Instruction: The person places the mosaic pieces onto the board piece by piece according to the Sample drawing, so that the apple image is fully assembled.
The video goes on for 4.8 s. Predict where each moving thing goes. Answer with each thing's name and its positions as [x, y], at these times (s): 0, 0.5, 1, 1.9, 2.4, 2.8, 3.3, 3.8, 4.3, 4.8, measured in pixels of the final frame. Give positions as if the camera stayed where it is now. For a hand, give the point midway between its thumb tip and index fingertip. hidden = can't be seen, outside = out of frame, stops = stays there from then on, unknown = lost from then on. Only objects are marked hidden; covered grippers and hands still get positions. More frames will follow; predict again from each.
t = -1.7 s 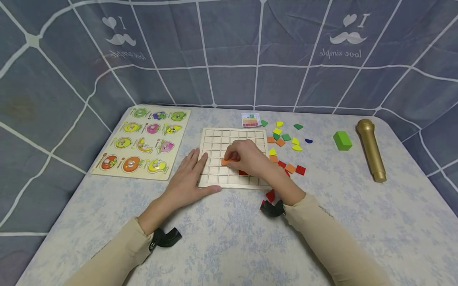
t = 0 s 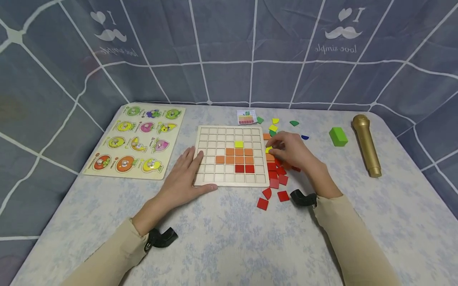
yellow quarter-circle tile: [268, 149] [270, 149] [269, 144] [229, 145] stops
orange square tile: [267, 137] [267, 137] [267, 137] [267, 137] [267, 137] [267, 136] [268, 139] [266, 135] [235, 147] [224, 152]
right hand: [266, 150] [267, 150] [266, 141] [227, 141] [233, 142] [259, 135] [266, 139] [263, 136] [233, 146] [222, 149]

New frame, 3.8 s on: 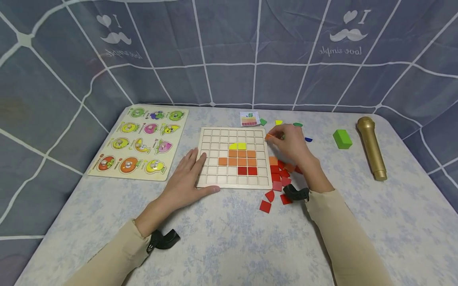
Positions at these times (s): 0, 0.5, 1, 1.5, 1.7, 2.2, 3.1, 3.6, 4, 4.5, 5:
orange square tile: [269, 137] [238, 148] [227, 153] [223, 154] stops
right hand: [266, 138] [236, 148] [225, 151] [222, 156] [221, 158] [222, 159] [255, 175] [269, 200] stops

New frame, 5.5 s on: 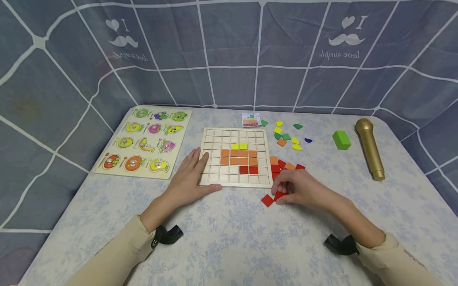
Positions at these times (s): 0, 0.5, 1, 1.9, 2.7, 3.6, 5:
red quarter-circle tile: [279, 196] [278, 188] [255, 177] stops
red square tile: [267, 200] [267, 200] [267, 200] [266, 200] [264, 210] [254, 197] [244, 178]
right hand: [273, 200] [271, 191] [252, 177] [260, 202] [265, 209] [250, 200] [251, 181]

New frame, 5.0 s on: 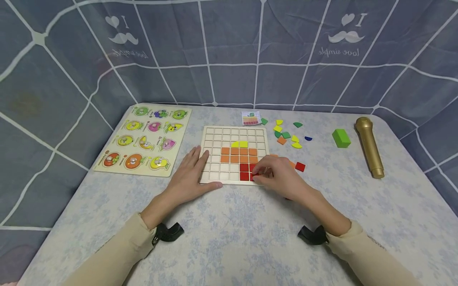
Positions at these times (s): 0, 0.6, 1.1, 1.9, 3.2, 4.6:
red square tile: hidden [289, 180] [289, 179] [284, 176] [235, 175] [235, 176]
right hand: [252, 179] [284, 173] [287, 181] [281, 179] [232, 178] [279, 184]

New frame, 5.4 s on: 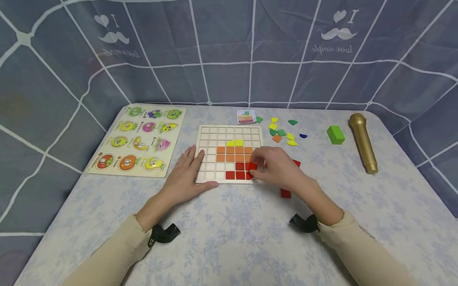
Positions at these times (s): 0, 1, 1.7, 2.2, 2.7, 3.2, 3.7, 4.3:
red square tile: [252, 167] [230, 166] stops
right hand: [249, 170] [226, 168] [254, 152] [274, 146] [274, 152] [275, 155] [274, 159] [276, 159]

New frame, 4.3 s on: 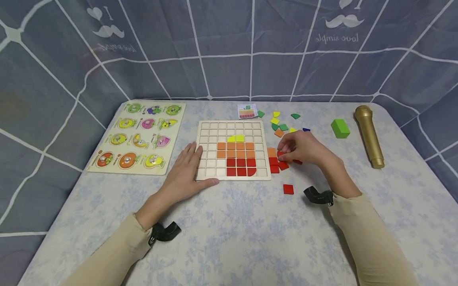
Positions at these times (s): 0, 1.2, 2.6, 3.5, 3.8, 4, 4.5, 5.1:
red quarter-circle tile: [281, 154] [253, 147] [201, 171] stops
red square tile: [298, 162] [298, 162] [298, 162] [298, 162] [297, 162] [296, 162] [300, 158] [270, 154]
right hand: [278, 155] [251, 147] [199, 174] [247, 156] [276, 152] [289, 155] [297, 160] [267, 156]

